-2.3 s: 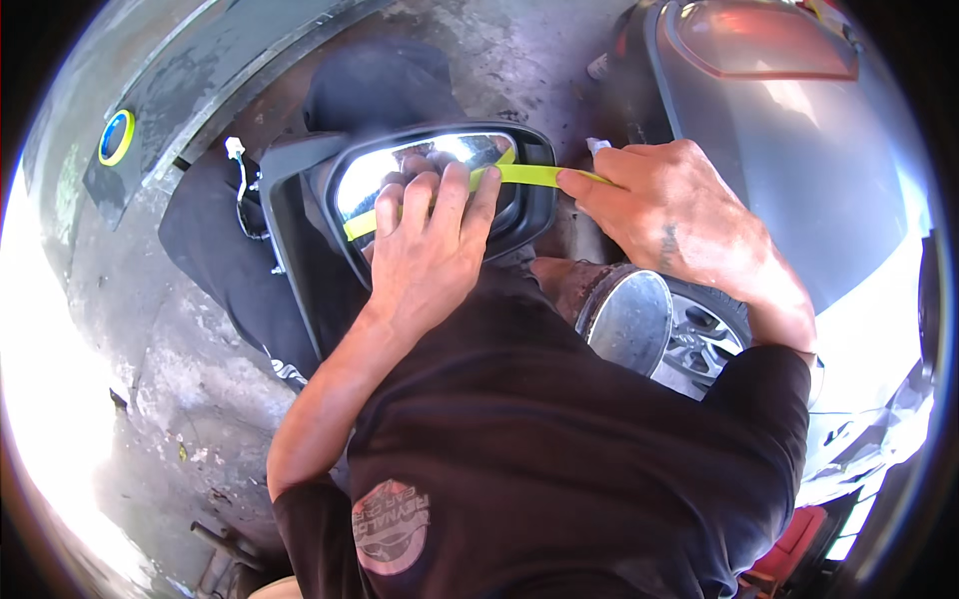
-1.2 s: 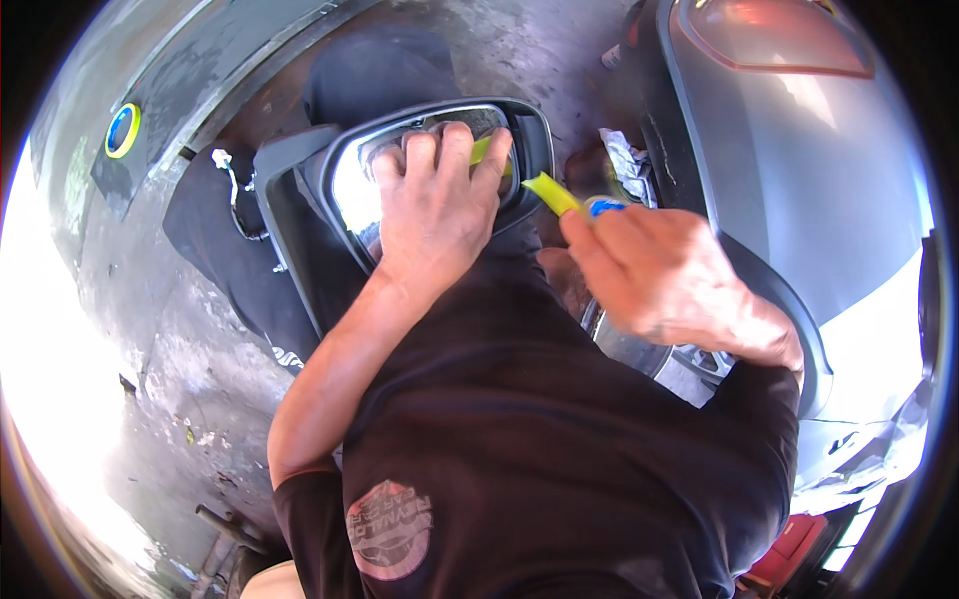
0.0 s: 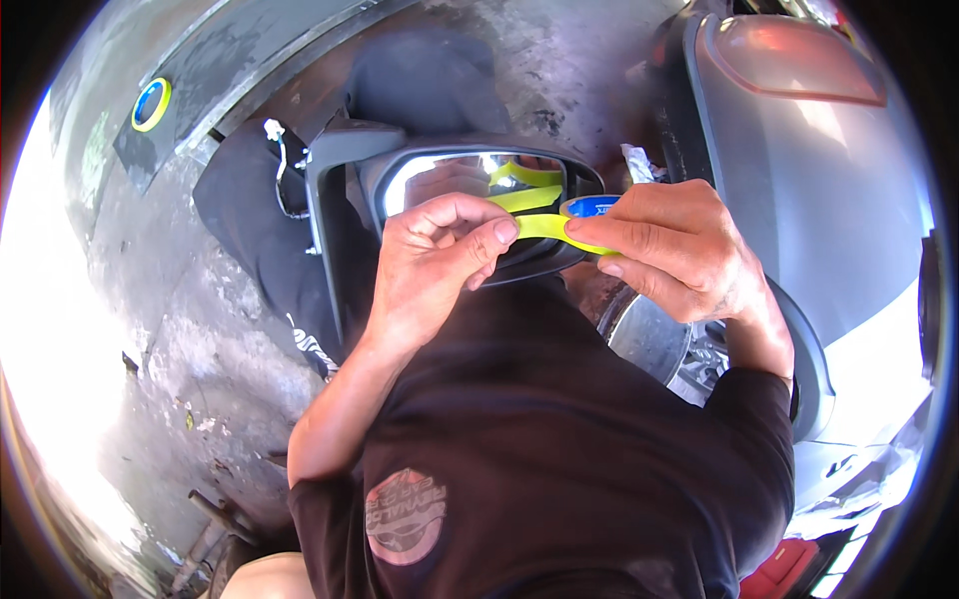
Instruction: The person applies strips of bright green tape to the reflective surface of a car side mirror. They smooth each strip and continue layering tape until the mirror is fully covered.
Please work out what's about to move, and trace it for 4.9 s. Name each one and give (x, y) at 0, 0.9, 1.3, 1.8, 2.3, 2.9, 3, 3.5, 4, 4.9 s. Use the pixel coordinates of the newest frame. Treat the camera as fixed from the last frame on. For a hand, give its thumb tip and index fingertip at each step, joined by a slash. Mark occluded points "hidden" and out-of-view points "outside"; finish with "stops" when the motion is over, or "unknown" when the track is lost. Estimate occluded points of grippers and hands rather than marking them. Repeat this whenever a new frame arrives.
black car side mirror: (472, 202) (472, 202) (472, 202) (472, 202) (458, 213) (453, 215) (458, 214) (481, 214) (485, 216) (479, 209)
green tape roll with blue core: (599, 223) (558, 224) (563, 234) (527, 209) (522, 206) (520, 202) (522, 200) (580, 207) (603, 193) (658, 210)
left hand: (510, 225)/(511, 223) (467, 238)/(477, 237) (428, 249)/(434, 256) (409, 232)/(403, 245) (412, 227)/(401, 248) (402, 253)/(390, 213) (422, 258)/(421, 212) (429, 260)/(417, 207) (435, 252)/(420, 205) (529, 233)/(542, 179)
right hand: (604, 263)/(580, 226) (566, 277)/(534, 241) (586, 270)/(539, 250) (545, 248)/(537, 225) (543, 241)/(544, 227) (537, 237)/(541, 223) (538, 235)/(539, 220) (619, 233)/(572, 195) (625, 235)/(632, 218) (674, 221)/(652, 199)

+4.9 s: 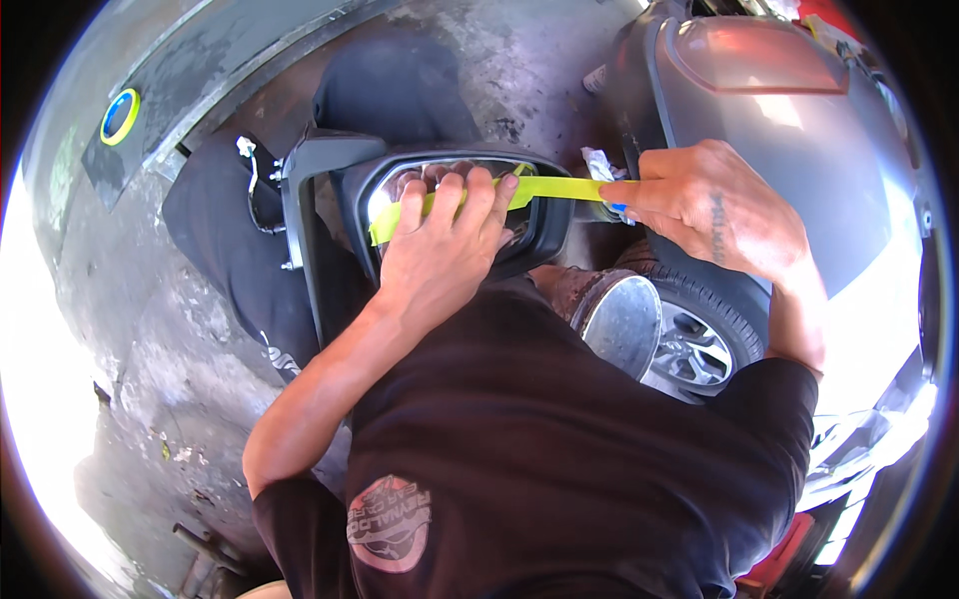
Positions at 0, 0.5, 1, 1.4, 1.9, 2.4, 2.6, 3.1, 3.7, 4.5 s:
green tape roll with blue core: (622, 201) (608, 202) (621, 211) (648, 195) (615, 216) (571, 218) (566, 216) (549, 227) (523, 203) (520, 200)
left hand: (496, 234)/(508, 180) (512, 234)/(526, 181) (499, 213)/(518, 169) (494, 225)/(511, 179) (462, 222)/(460, 199) (405, 231)/(440, 228) (426, 238)/(440, 235) (390, 234)/(390, 239) (379, 223)/(373, 229) (398, 262)/(388, 209)
right hand: (638, 210)/(616, 191) (610, 223)/(587, 200) (597, 264)/(598, 247) (651, 222)/(637, 201) (631, 261)/(611, 242) (585, 261)/(559, 242) (579, 260)/(549, 241) (569, 256)/(536, 229) (532, 235)/(522, 217) (527, 230)/(504, 205)

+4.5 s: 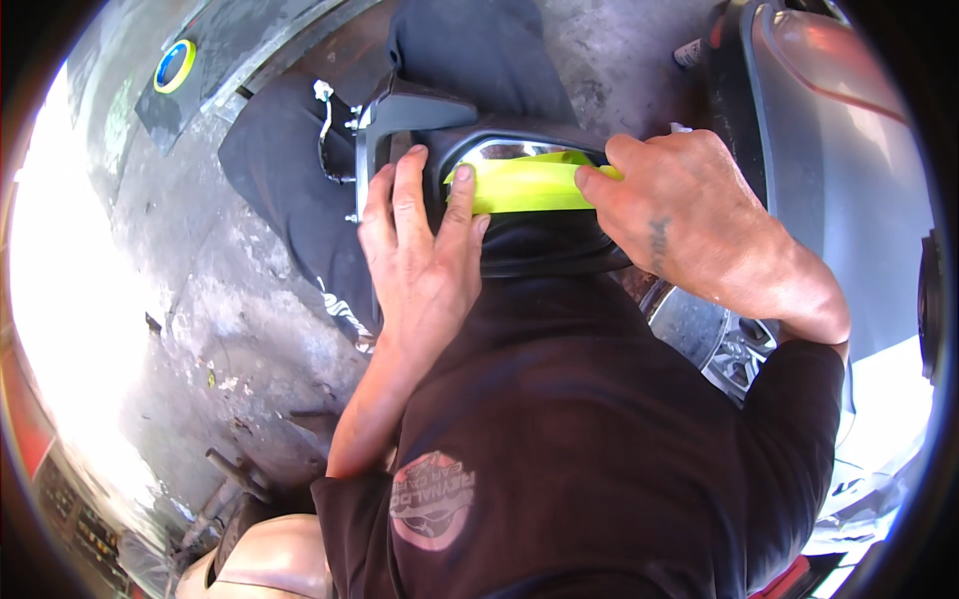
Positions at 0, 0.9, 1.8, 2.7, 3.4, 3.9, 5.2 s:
green tape roll with blue core: (608, 177) (687, 212) (682, 198) (689, 219) (686, 222) (695, 233) (756, 206)
left hand: (471, 224)/(466, 169) (487, 231)/(479, 169) (553, 253)/(581, 194) (566, 243)/(600, 198) (566, 219)/(595, 191) (562, 220)/(595, 190) (553, 224)/(590, 193)
right hand: (613, 211)/(591, 180) (690, 244)/(663, 204) (683, 230)/(661, 194) (683, 262)/(680, 225) (667, 265)/(666, 245) (673, 266)/(662, 241) (738, 212)/(744, 174)

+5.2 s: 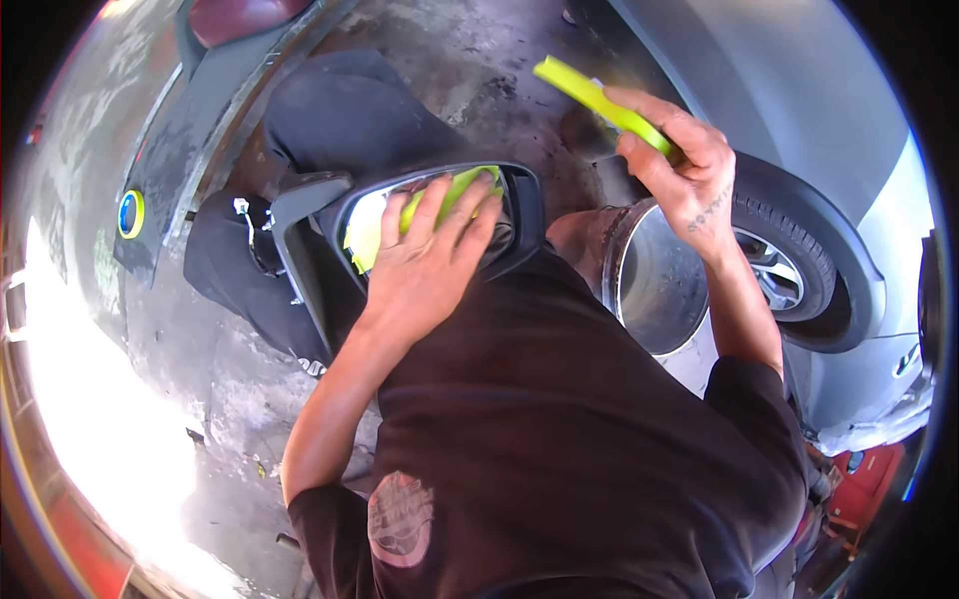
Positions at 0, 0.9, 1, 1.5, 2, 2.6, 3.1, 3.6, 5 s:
green tape roll with blue core: (641, 130) (501, 210) (497, 199) (479, 169) (468, 172) (471, 169) (522, 178) hidden hidden
left hand: (467, 243)/(486, 201) (406, 238)/(416, 242) (396, 235)/(398, 240) (370, 221)/(365, 232) (368, 222)/(359, 241) (416, 256)/(387, 203) (417, 256)/(384, 198) (443, 243)/(412, 197) (492, 221)/(478, 176)
right hand: (627, 146)/(611, 106) (526, 238)/(476, 223) (523, 221)/(472, 208) (500, 198)/(497, 188) (487, 199)/(490, 192) (492, 198)/(454, 176) (535, 214)/(512, 195) (518, 187)/(515, 179) (546, 207)/(547, 192)

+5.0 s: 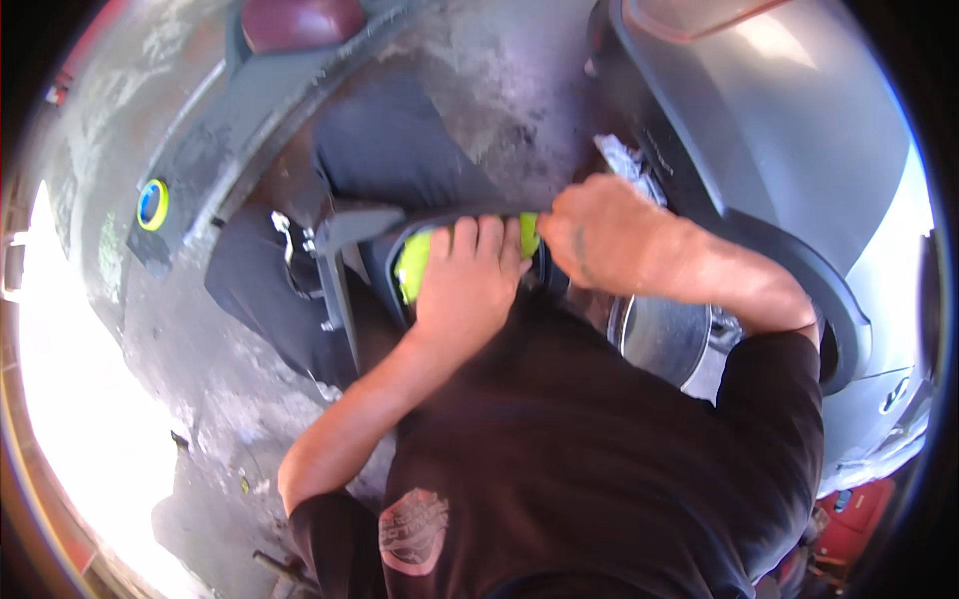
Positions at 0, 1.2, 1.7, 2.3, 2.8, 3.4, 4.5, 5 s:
black car side mirror: (454, 262) (447, 264) (454, 264) (453, 267) (450, 254) (427, 241) (338, 318) (333, 340)
green tape roll with blue core: hidden (618, 299) (569, 180) (534, 185) hidden hidden (515, 53) (361, 139)
left hand: (517, 267)/(509, 225) (489, 267)/(498, 216) (500, 301)/(497, 238) (427, 301)/(399, 249) (425, 298)/(377, 266) (379, 254)/(345, 221) (285, 309)/(264, 243) (327, 310)/(329, 236)
right hand: (568, 258)/(570, 245) (604, 281)/(572, 263) (561, 174)/(545, 161) (520, 201)/(509, 179) (544, 239)/(508, 188) (515, 244)/(493, 212) (511, 88)/(485, 60) (365, 255)/(322, 167)

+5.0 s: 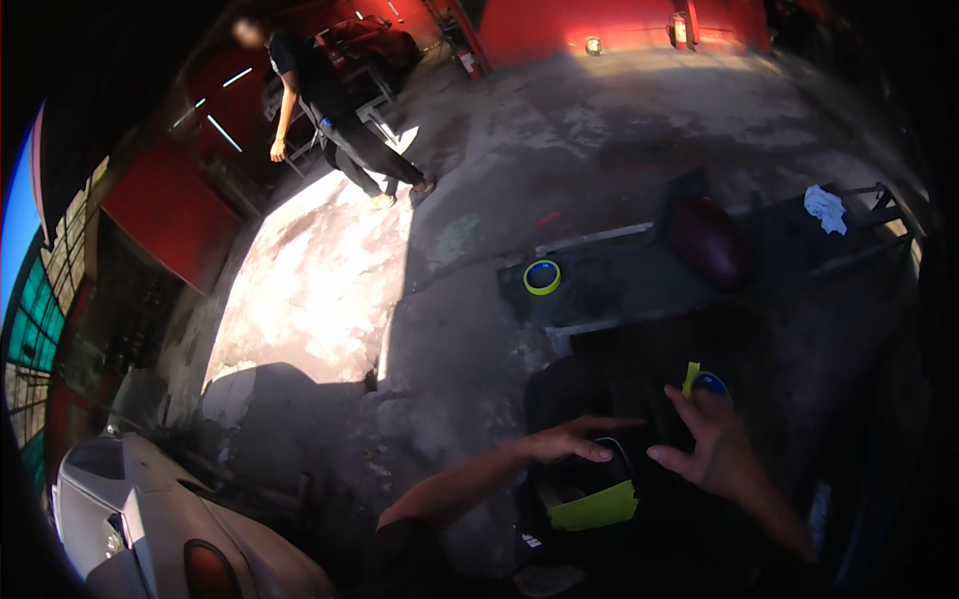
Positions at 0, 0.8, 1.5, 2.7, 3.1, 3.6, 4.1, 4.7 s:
black car side mirror: (587, 479) (590, 492) (567, 423) (601, 424) (610, 418) (610, 418) (610, 418) (603, 422)
green tape roll with blue core: (709, 394) (703, 396) (699, 397) (682, 380) (680, 426) (652, 451) (657, 471) (636, 451)
left hand: (608, 464)/(640, 423) (515, 487)/(537, 482) (518, 383)/(523, 369) (527, 394)/(529, 378) (571, 426)/(568, 406) (609, 446)/(609, 441) (550, 444)/(549, 440) (550, 413)/(553, 403)
right hand: (655, 458)/(678, 389) (656, 423)/(671, 386) (675, 405)/(687, 376) (679, 418)/(667, 390) (693, 461)/(680, 415) (663, 481)/(636, 452) (661, 502)/(637, 471) (630, 478)/(619, 444)

